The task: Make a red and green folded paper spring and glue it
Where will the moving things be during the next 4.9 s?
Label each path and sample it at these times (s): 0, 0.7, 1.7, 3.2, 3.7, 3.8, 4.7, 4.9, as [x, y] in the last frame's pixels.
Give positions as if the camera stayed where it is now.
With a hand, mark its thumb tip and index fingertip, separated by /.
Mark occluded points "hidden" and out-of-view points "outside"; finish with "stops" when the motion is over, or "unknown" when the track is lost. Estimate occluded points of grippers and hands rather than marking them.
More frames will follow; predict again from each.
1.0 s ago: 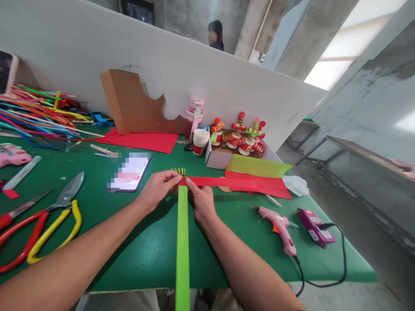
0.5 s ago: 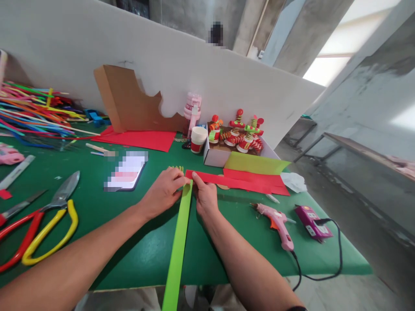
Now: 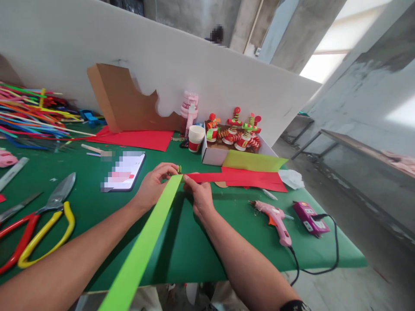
green paper strip: [150, 232] [128, 128] [154, 142] [151, 148] [151, 146] [150, 146] [146, 138] [152, 146]
red paper strip: [224, 177] [218, 166] [211, 163] [204, 157] [207, 158] [207, 158] [206, 157] [209, 160]
left hand: [181, 178]/[177, 178] [181, 172]/[177, 170] [182, 173]/[178, 174] [181, 173]/[174, 177] stops
right hand: [184, 174]/[188, 180] [177, 175]/[178, 179] [177, 175]/[178, 182] [184, 169]/[181, 178] stops

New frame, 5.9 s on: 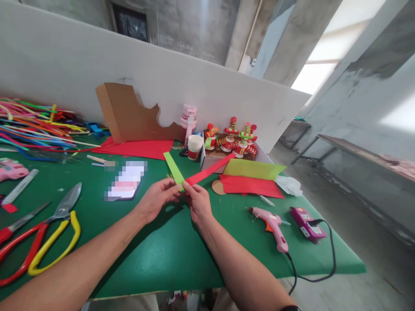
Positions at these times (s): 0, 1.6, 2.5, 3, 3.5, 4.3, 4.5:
green paper strip: [174, 170] outside outside [154, 298] outside outside [160, 231]
red paper strip: [210, 170] [209, 244] [222, 188] [200, 210] [197, 205] outside outside
left hand: [185, 187]/[182, 188] [179, 294]/[173, 305] [213, 244]/[191, 230] [201, 258]/[185, 262] [197, 262]/[186, 266] [179, 276]/[198, 274] [179, 278]/[199, 270]
right hand: [181, 182]/[183, 188] outside [181, 288]/[178, 271] [183, 276]/[189, 275] [189, 266]/[192, 265] [199, 258]/[195, 262] [209, 218]/[206, 222]

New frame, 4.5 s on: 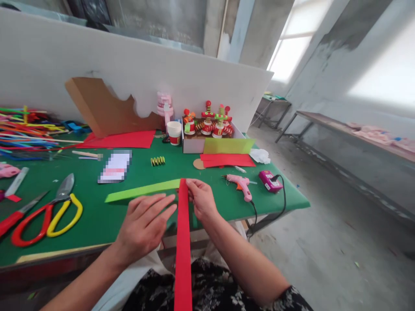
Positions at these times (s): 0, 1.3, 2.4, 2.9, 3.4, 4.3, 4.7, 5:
green paper strip: [146, 190] [137, 125] [151, 142] [153, 141] [151, 139] [134, 133] [191, 190] [197, 184]
red paper strip: [184, 242] [143, 192] [140, 196] [140, 195] [141, 194] [143, 193] [143, 197] [143, 191]
left hand: [163, 216]/[177, 209] [170, 150]/[169, 150] [170, 155]/[166, 160] [171, 156]/[167, 160] [173, 157]/[168, 162] [171, 155]/[172, 158] [172, 157]/[177, 158] [167, 156]/[175, 155]
right hand: [183, 177]/[183, 183] [169, 153]/[171, 154] [165, 157]/[170, 162] [169, 152]/[172, 159] [170, 154]/[172, 158] [173, 154]/[175, 157] [175, 152]/[177, 160] [174, 152]/[176, 155]

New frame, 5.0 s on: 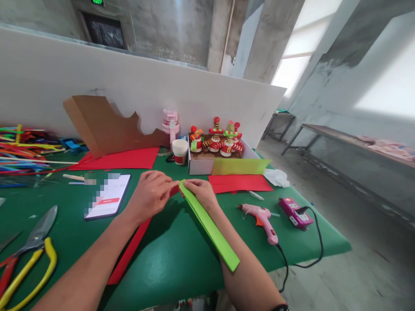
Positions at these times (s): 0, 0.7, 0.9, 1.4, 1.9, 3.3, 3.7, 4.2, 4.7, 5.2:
green paper strip: [207, 223] [173, 231] [167, 235] [153, 244] [146, 237] [141, 246] [130, 172] [121, 178] [128, 167] [149, 164]
red paper strip: [137, 238] [114, 171] [105, 176] [106, 176] [121, 164] [125, 167] [205, 134] [180, 156] [186, 161] [196, 165]
left hand: [171, 186]/[181, 183] [173, 179]/[180, 179] [176, 182]/[173, 183] [179, 185]/[176, 189] [180, 187]/[178, 187] [181, 195]/[177, 196] [179, 196]/[180, 190] [176, 187]/[171, 197] [179, 187]/[177, 195] [180, 186]/[178, 185]
right hand: [180, 181]/[181, 182] [182, 177]/[185, 177] [175, 182]/[180, 182] [174, 183]/[176, 185] [181, 175]/[177, 186] [176, 192]/[176, 193] [190, 174]/[193, 175] [175, 184]/[181, 185] [177, 183]/[181, 185] [177, 182]/[179, 182]

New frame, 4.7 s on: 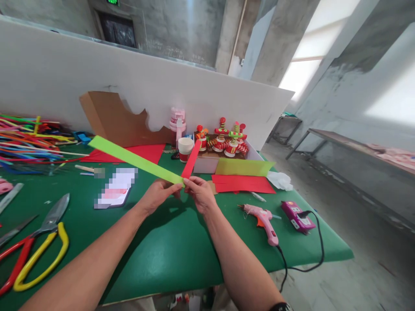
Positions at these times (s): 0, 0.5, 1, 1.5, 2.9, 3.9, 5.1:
green paper strip: [137, 162] [156, 160] [154, 158] [155, 158] [150, 150] [152, 157] [191, 156]
red paper strip: [192, 159] [201, 163] [211, 156] [213, 154] [138, 231] [144, 227] [138, 167]
left hand: [184, 184]/[181, 191] [185, 182]/[183, 181] [184, 182]/[180, 181] [185, 182]/[180, 183] [185, 180]/[179, 182] [184, 181]/[178, 185] [181, 178]/[175, 187]

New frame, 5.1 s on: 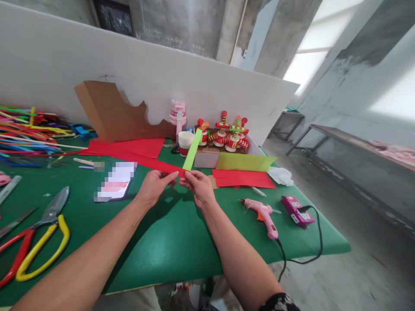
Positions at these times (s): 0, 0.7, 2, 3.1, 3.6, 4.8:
green paper strip: [193, 149] [193, 148] [198, 150] [185, 149] [193, 155] [213, 165]
red paper strip: [137, 160] [135, 161] [138, 167] [131, 170] [137, 163] [166, 161]
left hand: [181, 172]/[175, 181] [184, 175]/[179, 182] [186, 178]/[180, 182] [181, 173]/[177, 175] [184, 175]/[180, 176] [188, 182]/[182, 182]
right hand: [184, 170]/[187, 174] [183, 171]/[184, 174] [181, 173]/[185, 180] [177, 175]/[181, 178] [182, 173]/[185, 176] [198, 164]/[197, 168]

